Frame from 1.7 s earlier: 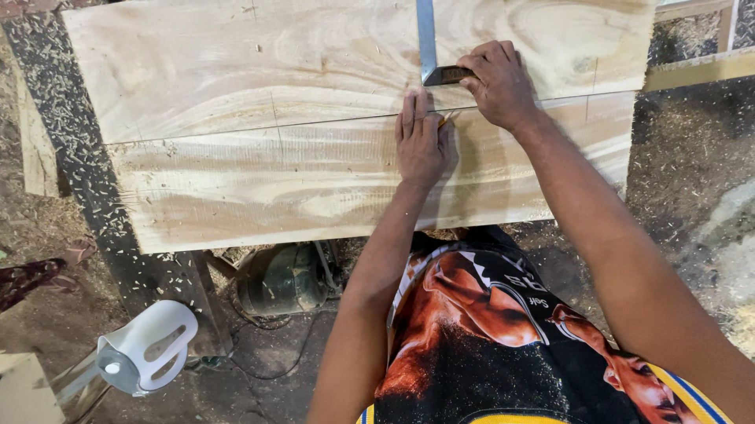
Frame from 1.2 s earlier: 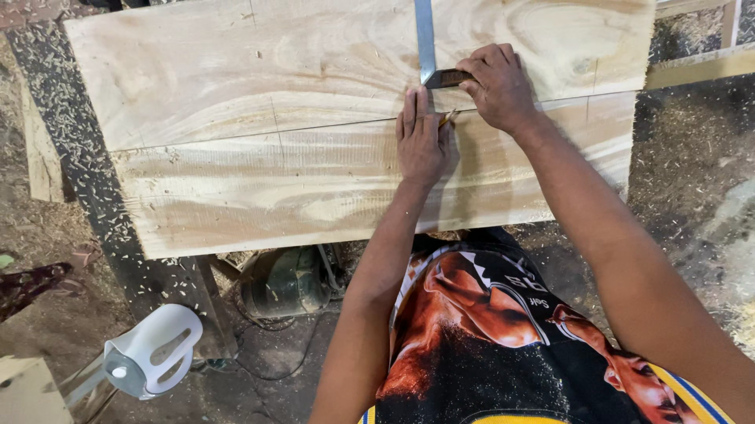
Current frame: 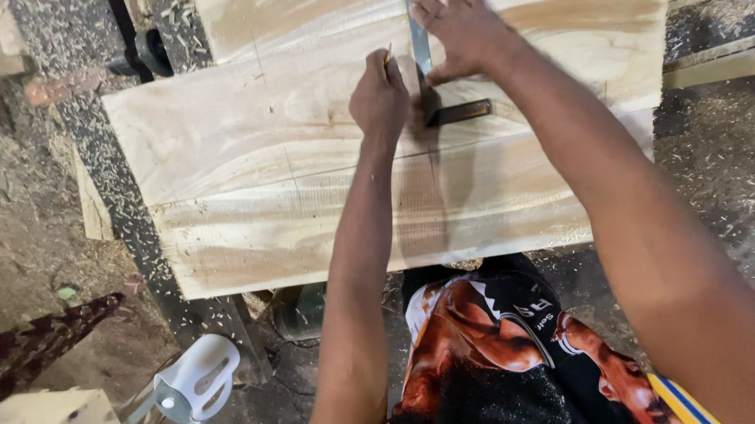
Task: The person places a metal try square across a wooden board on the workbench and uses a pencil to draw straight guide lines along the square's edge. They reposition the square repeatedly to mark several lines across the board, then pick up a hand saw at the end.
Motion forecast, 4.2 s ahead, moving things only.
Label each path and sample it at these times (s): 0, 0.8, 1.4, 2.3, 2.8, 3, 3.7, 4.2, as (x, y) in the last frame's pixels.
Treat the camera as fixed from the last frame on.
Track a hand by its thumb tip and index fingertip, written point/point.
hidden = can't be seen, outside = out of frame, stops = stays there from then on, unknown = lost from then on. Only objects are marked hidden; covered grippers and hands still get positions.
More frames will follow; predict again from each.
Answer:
metal try square: hidden (422, 67) (421, 67) (425, 60) (567, 31) (616, 16) (618, 16) (621, 12)
yellow pencil: (388, 58) hidden hidden (416, 260) (497, 226) (546, 157) (648, 87) (652, 86)
left hand: (394, 59)/(385, 52) (413, 44)/(408, 38) (401, 19)/(402, 35) (419, 268)/(413, 262) (497, 229)/(491, 221) (548, 170)/(538, 161) (646, 92)/(640, 88) (651, 93)/(643, 90)

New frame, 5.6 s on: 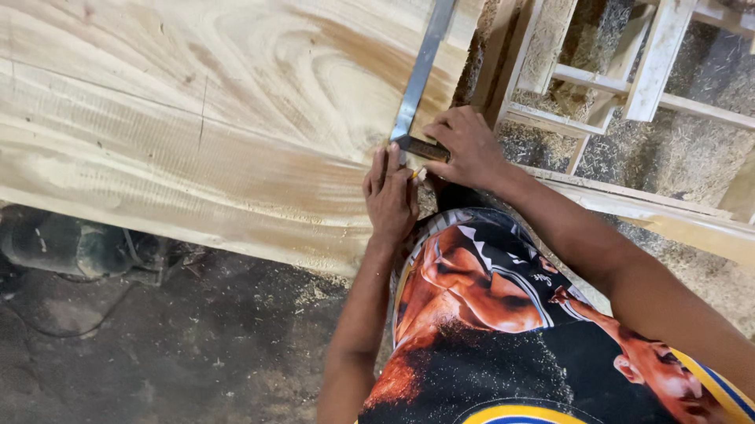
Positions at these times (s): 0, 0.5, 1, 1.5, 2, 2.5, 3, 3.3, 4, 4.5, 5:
metal try square: (415, 88) (417, 83) (417, 87) (414, 90) (415, 88) (418, 83) (420, 73) (421, 82) (413, 80) stops
yellow pencil: (415, 173) (413, 174) (411, 175) (379, 182) (411, 166) (376, 129) (416, 27) hidden hidden hidden hidden
left hand: (414, 177)/(409, 172) (416, 176)/(409, 172) (409, 181)/(403, 175) (382, 186)/(376, 181) (410, 172)/(404, 166) (378, 137)/(372, 129) (412, 39)/(406, 36) (421, 38)/(416, 36) (399, 84)/(397, 75) (392, 53)/(394, 51) (408, 38)/(405, 35)
right hand: (429, 165)/(428, 133) (427, 163)/(426, 139) (428, 161)/(426, 139) (428, 158)/(425, 134) (428, 159)/(431, 131) (409, 108)/(430, 40) (407, 112)/(428, 45) (406, 112)/(426, 47) (402, 117)/(423, 45) (404, 113)/(423, 48) (402, 110)/(421, 51)

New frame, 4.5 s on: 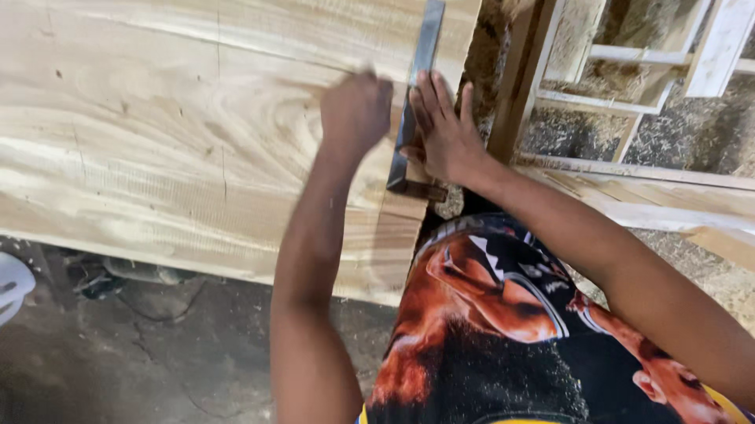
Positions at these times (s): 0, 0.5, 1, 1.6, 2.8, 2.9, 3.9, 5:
metal try square: (409, 120) (406, 124) (405, 124) (409, 123) (457, 81) (547, 57) outside outside
left hand: (384, 100)/(386, 97) (402, 78)/(399, 75) (402, 79)/(402, 74) (400, 83)/(399, 78) (315, 228)/(314, 221) (315, 220)/(316, 214) outside outside
right hand: (403, 152)/(417, 88) (400, 151)/(415, 91) (401, 153)/(417, 89) (403, 153)/(416, 86) (505, 157)/(510, 137) (571, 87)/(573, 76) outside outside

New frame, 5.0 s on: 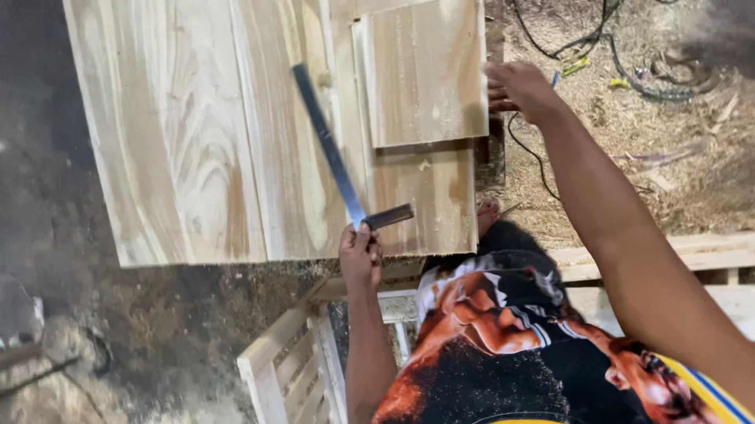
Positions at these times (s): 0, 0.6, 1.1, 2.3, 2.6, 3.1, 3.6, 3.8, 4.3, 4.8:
metal try square: (335, 163) (337, 199) (401, 261) (351, 183) (339, 187) stops
short wooden board: (425, 73) (432, 53) outside outside stops
left hand: (366, 227)/(366, 228) (394, 238)/(395, 238) (471, 264)/(475, 260) (406, 175)/(406, 173) (382, 175)/(383, 189) (390, 163)/(371, 195) stops
right hand: (492, 69)/(492, 78) (459, 31)/(461, 26) outside (397, 150)/(347, 139) (414, 149)/(376, 159) (391, 140)/(370, 151) stops

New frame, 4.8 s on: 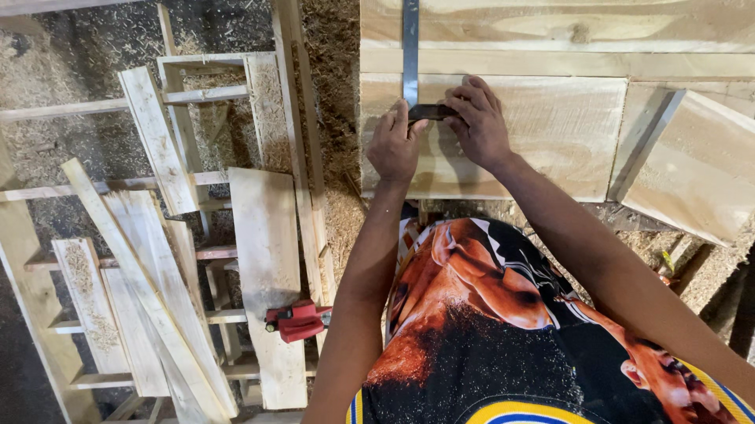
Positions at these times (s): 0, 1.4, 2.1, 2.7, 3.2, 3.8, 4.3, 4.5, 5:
yellow pencil: hidden (375, 129) (389, 56) hidden hidden hidden hidden hidden hidden
left hand: (431, 120)/(402, 95) (382, 125)/(374, 114) (394, 53)/(388, 51) (402, 35)/(397, 33) (395, 41)/(393, 41) (394, 91)/(391, 93) (395, 39)/(388, 38) (401, 37)/(396, 35) (392, 95)/(391, 96)
right hand: (449, 122)/(447, 102) (418, 105)/(422, 42) (406, 102)/(408, 42) (398, 101)/(404, 43) stops

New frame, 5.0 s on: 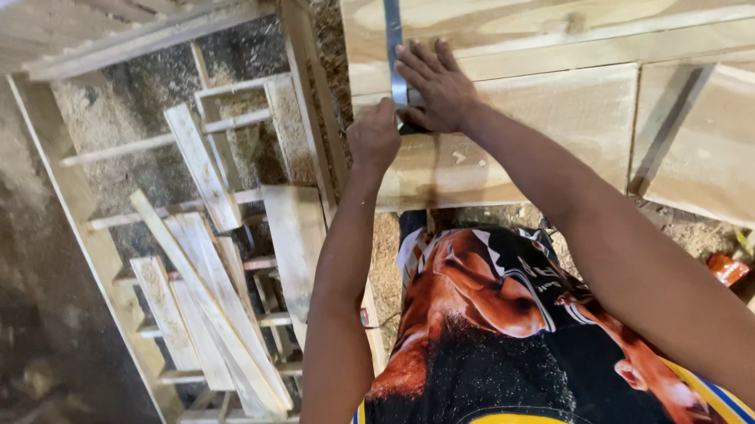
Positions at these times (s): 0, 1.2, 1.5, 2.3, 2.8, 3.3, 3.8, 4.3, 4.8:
metal try square: (398, 71) (523, 66) (573, 61) (498, 67) (510, 65) (569, 58) (510, 65) (503, 69) (503, 67)
yellow pencil: hidden (467, 172) (527, 160) (503, 133) (516, 134) (569, 135) (519, 135) (511, 137) (510, 137)
left hand: (388, 109)/(388, 109) (469, 176)/(461, 173) (529, 166)/(520, 158) (504, 136)/(495, 124) (519, 137)/(512, 126) (574, 136)/(567, 125) (521, 138)/(510, 120) (513, 139)/(505, 132) (515, 137)/(500, 120)
right hand: (399, 113)/(397, 59) (536, 137)/(543, 112) (583, 127)/(589, 105) (518, 133)/(522, 107) (536, 132)/(536, 107) (588, 129)/(589, 105) (535, 132)/(538, 112) (530, 132)/(527, 109) (530, 129)/(526, 106)

